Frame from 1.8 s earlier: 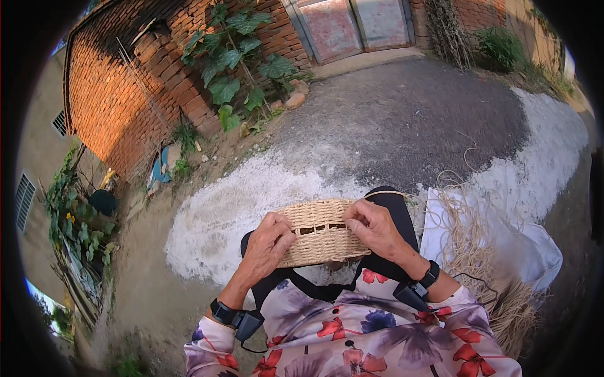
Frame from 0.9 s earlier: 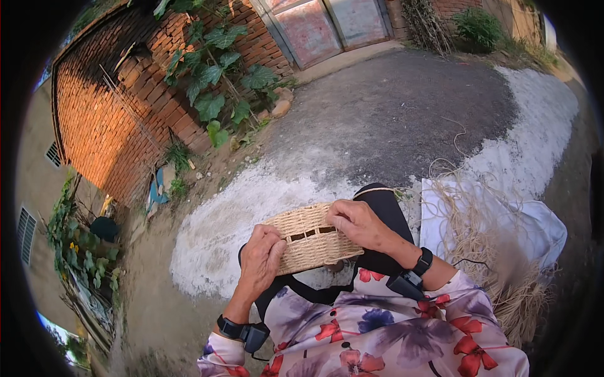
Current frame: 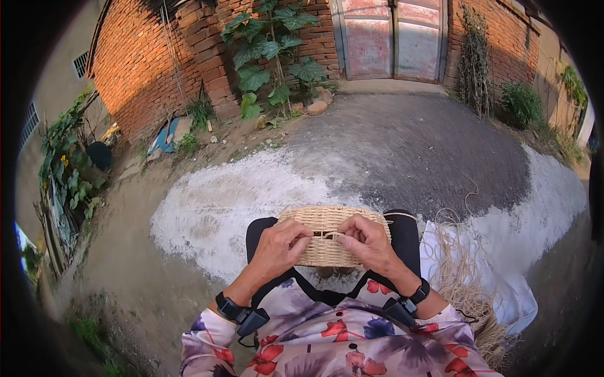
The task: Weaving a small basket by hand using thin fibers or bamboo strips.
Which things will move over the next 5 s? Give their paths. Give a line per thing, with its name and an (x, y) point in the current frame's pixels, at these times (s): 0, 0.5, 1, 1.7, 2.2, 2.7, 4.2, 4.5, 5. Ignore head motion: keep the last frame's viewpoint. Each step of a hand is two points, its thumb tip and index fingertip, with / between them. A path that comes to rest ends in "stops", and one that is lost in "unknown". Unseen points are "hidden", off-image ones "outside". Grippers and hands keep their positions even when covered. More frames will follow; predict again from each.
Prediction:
small woven basket: (328, 237) (327, 237) (322, 236) (323, 234) (335, 226) (316, 240) (327, 238) stops
long beige weaving strand: (325, 235) (322, 231) (287, 234) (275, 237) (259, 203) (372, 261) (354, 225) (311, 195) (335, 175)
left hand: (305, 237)/(305, 233) (288, 246)/(287, 241) (273, 246)/(270, 236) (269, 241)/(267, 241) (302, 248)/(299, 228) (307, 245)/(320, 234) (332, 238)/(343, 233) (332, 243)/(335, 232) (335, 246)/(336, 234)
right hand: (341, 241)/(344, 236) (363, 226)/(358, 226) (353, 252)/(355, 235) (359, 257)/(349, 220) (386, 241)/(398, 202) (375, 258)/(377, 235) (359, 228)/(360, 226) (361, 220)/(362, 218) (360, 223)/(359, 219)

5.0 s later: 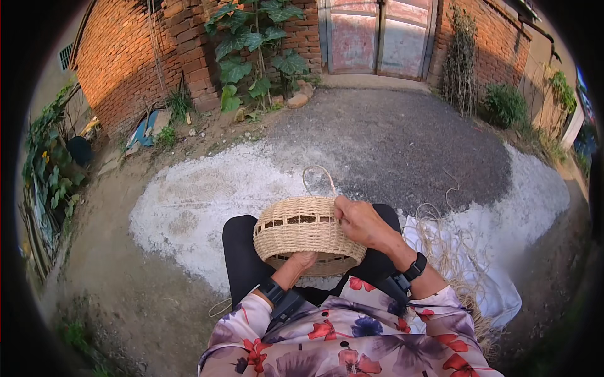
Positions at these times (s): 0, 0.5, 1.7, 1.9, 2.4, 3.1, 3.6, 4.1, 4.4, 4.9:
small woven basket: (308, 235) (313, 234) (306, 234) (312, 235) (322, 234) stops
long beige weaving strand: (319, 170) (366, 177) (334, 219) (331, 214) (329, 212) (334, 222) (398, 215) (345, 222) (345, 225) (328, 220)
left hand: (317, 242)/(318, 229) (312, 237)/(320, 226) (321, 255)/(327, 262) (314, 252)/(309, 253) (312, 205)/(310, 204) (313, 222)/(304, 218) (260, 192)/(259, 194) (311, 219)/(314, 216) (285, 202)/(286, 201) (300, 214)/(305, 207)
right hand: (344, 219)/(343, 215) (363, 192)/(369, 204) (344, 223)/(347, 222) (340, 216)/(343, 212) (357, 219)/(354, 208) (366, 228)/(366, 227) (441, 208)/(445, 203) (381, 245)/(384, 234) (376, 250)/(378, 246) (377, 246)/(378, 243)

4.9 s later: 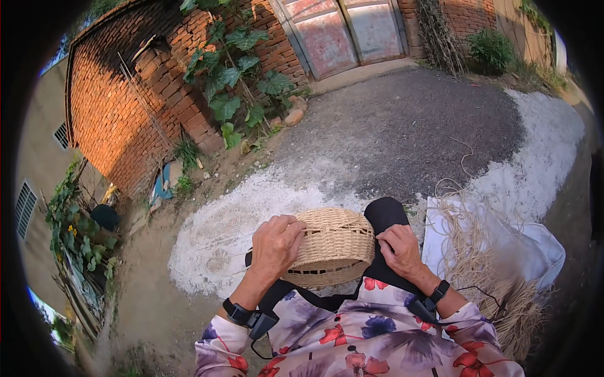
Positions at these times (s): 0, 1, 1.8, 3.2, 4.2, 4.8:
long beige weaving strand: (330, 229) (323, 229) (236, 231) (265, 199) (304, 241) (283, 166)
left hand: (292, 232)/(294, 225) (286, 233)/(287, 229) (198, 233)/(196, 234) (241, 201)/(253, 206) (296, 249)/(292, 247) (221, 170)/(226, 171)
right hand: (382, 242)/(381, 239) (383, 242)/(382, 240) (385, 241)/(384, 239) (387, 241)/(386, 239) (341, 229)/(333, 225) (367, 189)/(373, 191)

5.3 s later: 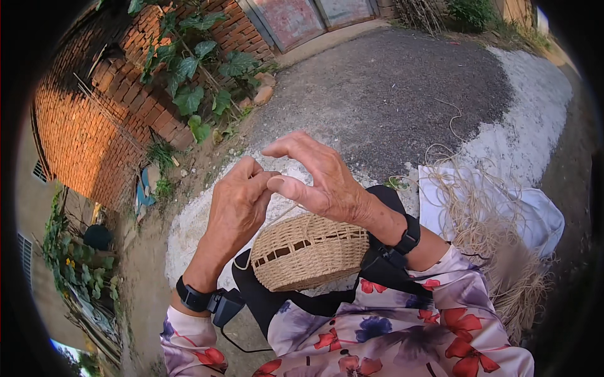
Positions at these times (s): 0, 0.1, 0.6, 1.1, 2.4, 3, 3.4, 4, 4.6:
small woven basket: (310, 252) (310, 252) (317, 248) (320, 248) (315, 250) (297, 260) (301, 256) (292, 262) (291, 261)
long beige weaving strand: (276, 218) (345, 173) (344, 195) (345, 199) (347, 222) (324, 222) (329, 212) (326, 243) (307, 245)
left hand: (273, 190)/(276, 185) (272, 187)/(277, 180) (325, 244)/(326, 239) (334, 247)/(333, 245) (288, 245)/(288, 246) (301, 287)/(303, 284) (292, 251)/(308, 241) (304, 255)/(320, 240) (300, 246)/(318, 230)
right hand: (276, 184)/(276, 157) (270, 184)/(256, 173) (333, 157)/(325, 159) (350, 199)/(344, 197) (356, 235)/(351, 233) (327, 225)/(326, 223) (330, 233)/(334, 231) (333, 239)/(336, 236) (318, 244)/(315, 239)

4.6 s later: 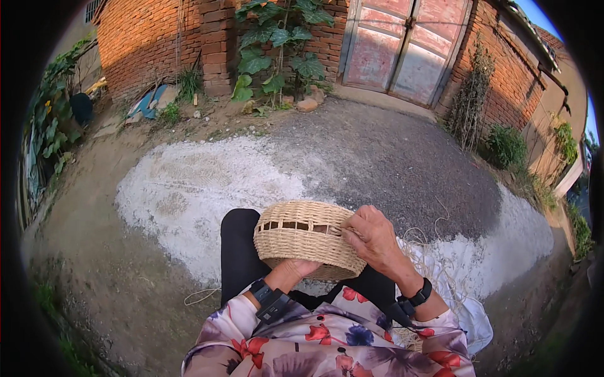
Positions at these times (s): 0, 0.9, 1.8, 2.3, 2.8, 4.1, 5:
long beige weaving strand: (340, 229) (329, 225) (318, 227) (281, 209) (305, 232) (318, 230) (302, 230)
left hand: (313, 232)/(329, 229) (306, 232)/(324, 226) (306, 227)/(327, 225) (297, 224)/(319, 220) (303, 229)/(327, 224) (302, 230)/(322, 224) (305, 226)/(325, 223)
right hand: (349, 233)/(350, 227) (340, 236)/(328, 227) (323, 232)/(322, 227) (280, 209)/(284, 201) (317, 243)/(311, 229) (320, 233)/(321, 232) (308, 235)/(305, 230)

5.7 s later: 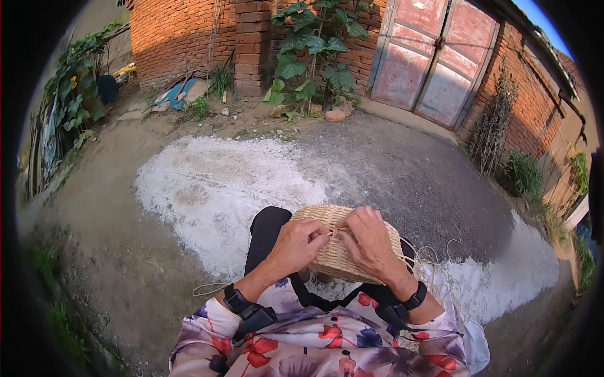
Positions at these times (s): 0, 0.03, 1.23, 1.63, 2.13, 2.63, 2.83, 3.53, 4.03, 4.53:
small woven basket: (342, 242) (342, 243) (350, 245) (352, 245) (351, 245) (353, 246) (353, 248) (358, 243) stops
long beige weaving strand: (333, 230) (332, 232) (308, 234) (259, 220) (263, 231) (258, 218) (235, 220) (357, 251) (365, 251) (362, 255)
left hand: (329, 239)/(326, 235) (327, 239)/(324, 235) (299, 239)/(294, 234) (226, 208)/(220, 221) (237, 217)/(236, 208) (235, 209)/(231, 222) (199, 207)/(195, 218) (344, 253)/(349, 249) (358, 252)/(361, 247) (359, 258)/(361, 253)
right hand: (342, 237)/(343, 225) (346, 234)/(348, 219) (365, 225)/(358, 206) (364, 225)/(356, 208) (362, 226)/(354, 208) (363, 226)/(353, 209) (362, 227)/(350, 209) (394, 262)/(392, 255) (394, 264)/(394, 258) (387, 272)/(388, 263)

